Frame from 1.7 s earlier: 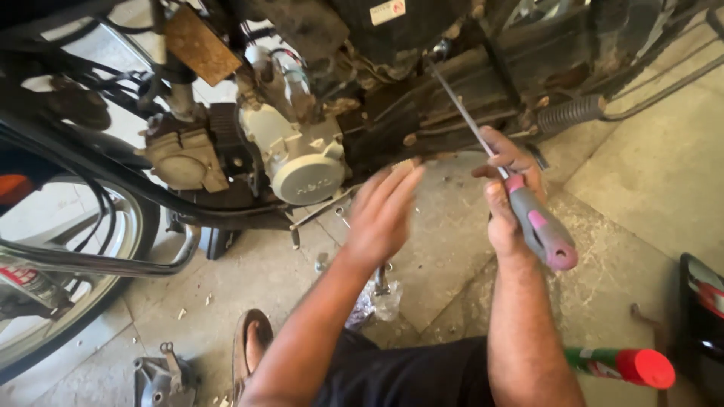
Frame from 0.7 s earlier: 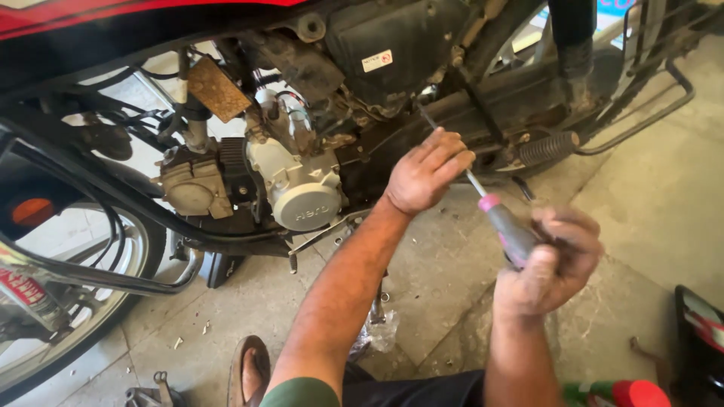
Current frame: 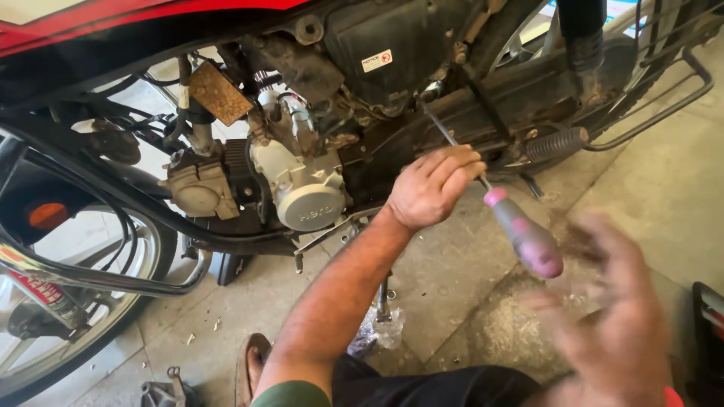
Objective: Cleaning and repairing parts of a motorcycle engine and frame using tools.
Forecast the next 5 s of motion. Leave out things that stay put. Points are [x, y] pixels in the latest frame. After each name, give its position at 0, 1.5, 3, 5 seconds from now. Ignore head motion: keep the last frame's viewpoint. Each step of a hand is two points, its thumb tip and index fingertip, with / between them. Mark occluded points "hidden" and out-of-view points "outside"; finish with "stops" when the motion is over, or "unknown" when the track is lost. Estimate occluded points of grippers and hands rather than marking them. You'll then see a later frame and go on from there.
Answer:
long screwdriver with grey and pink handle: [496, 198] [502, 205] [515, 200] hidden
left hand: [467, 181]/[481, 162] [483, 169]/[486, 150] [473, 158]/[492, 139] [434, 118]/[444, 97]
right hand: [534, 287]/[563, 230] [557, 259]/[555, 231] [530, 268]/[540, 237] unknown

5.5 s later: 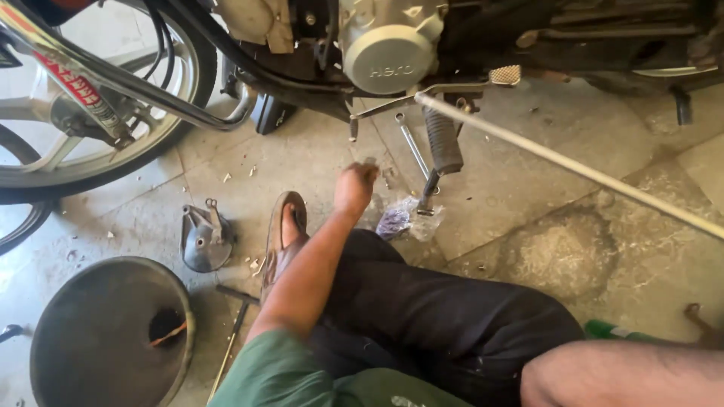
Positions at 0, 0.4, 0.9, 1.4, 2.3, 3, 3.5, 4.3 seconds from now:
left hand: [377, 172]/[377, 166] [383, 193]/[375, 184] [403, 157]/[396, 153] [529, 159]/[525, 141] [532, 164]/[521, 146] [532, 165]/[520, 146] [532, 164]/[520, 144] [526, 172]/[512, 154]

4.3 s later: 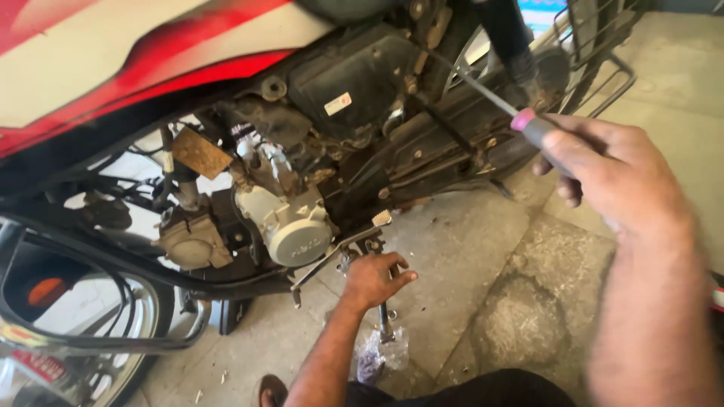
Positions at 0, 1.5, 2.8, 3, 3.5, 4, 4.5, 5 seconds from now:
long screwdriver with grey and pink handle: [524, 121] [504, 91] [509, 93] [515, 95] [511, 96] [515, 104] stops
left hand: [415, 279]/[403, 269] [472, 92]/[498, 62] [475, 86]/[487, 65] [477, 93]/[487, 78] [470, 89]/[479, 75] [470, 96]/[477, 83] [467, 93]/[475, 77] [468, 98]/[487, 71]
right hand: [560, 139]/[547, 128] [514, 132]/[524, 89] [567, 134]/[562, 97] [558, 135]/[557, 117] [556, 137]/[569, 98] [567, 137]/[561, 122] [565, 146]/[569, 116] [556, 150]/[555, 114]

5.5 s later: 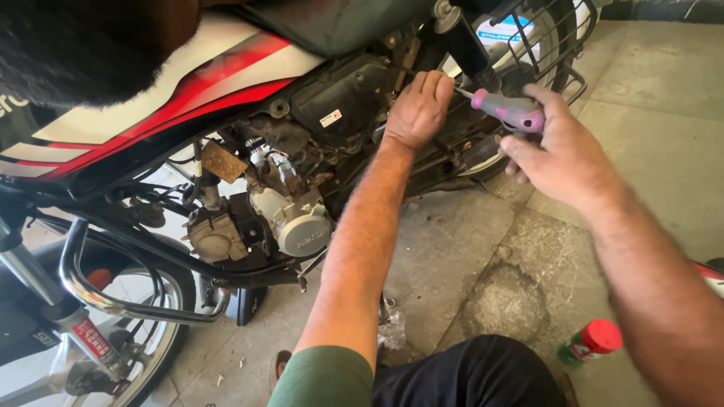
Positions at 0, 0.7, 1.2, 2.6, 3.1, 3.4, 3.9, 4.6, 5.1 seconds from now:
long screwdriver with grey and pink handle: [480, 99] [479, 105] [486, 108] [499, 112] [495, 123] [534, 173] [561, 177] hidden hidden
left hand: [445, 92]/[446, 83] [440, 95]/[442, 85] [449, 93]/[449, 85] [450, 91]/[450, 79] [404, 66]/[400, 59] [403, 62]/[397, 55] unknown
right hand: [511, 133]/[524, 94] [515, 134]/[507, 114] [527, 140]/[530, 112] [540, 130]/[539, 116] [522, 161]/[510, 162] [551, 207]/[558, 205] [578, 218]/[603, 213] [564, 267]/[579, 256] [557, 237]/[563, 218]

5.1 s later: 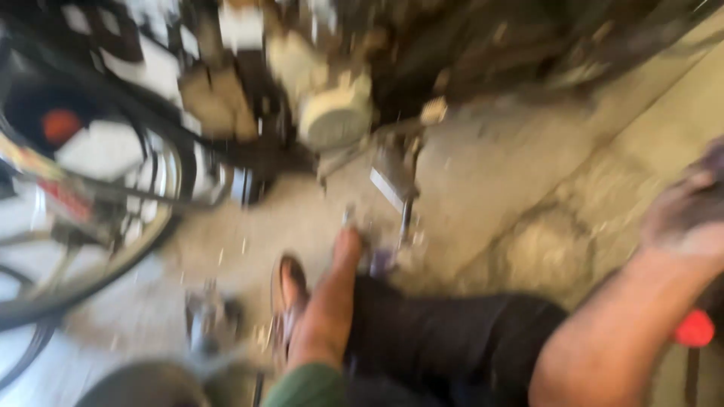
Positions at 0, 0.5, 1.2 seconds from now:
long screwdriver with grey and pink handle: hidden [614, 86] [629, 28]
left hand: [357, 231]/[354, 233] [363, 234]/[351, 227] [374, 228]/[354, 220]
right hand: [673, 197]/[694, 174] [628, 146]/[661, 124] [640, 105]/[686, 73]

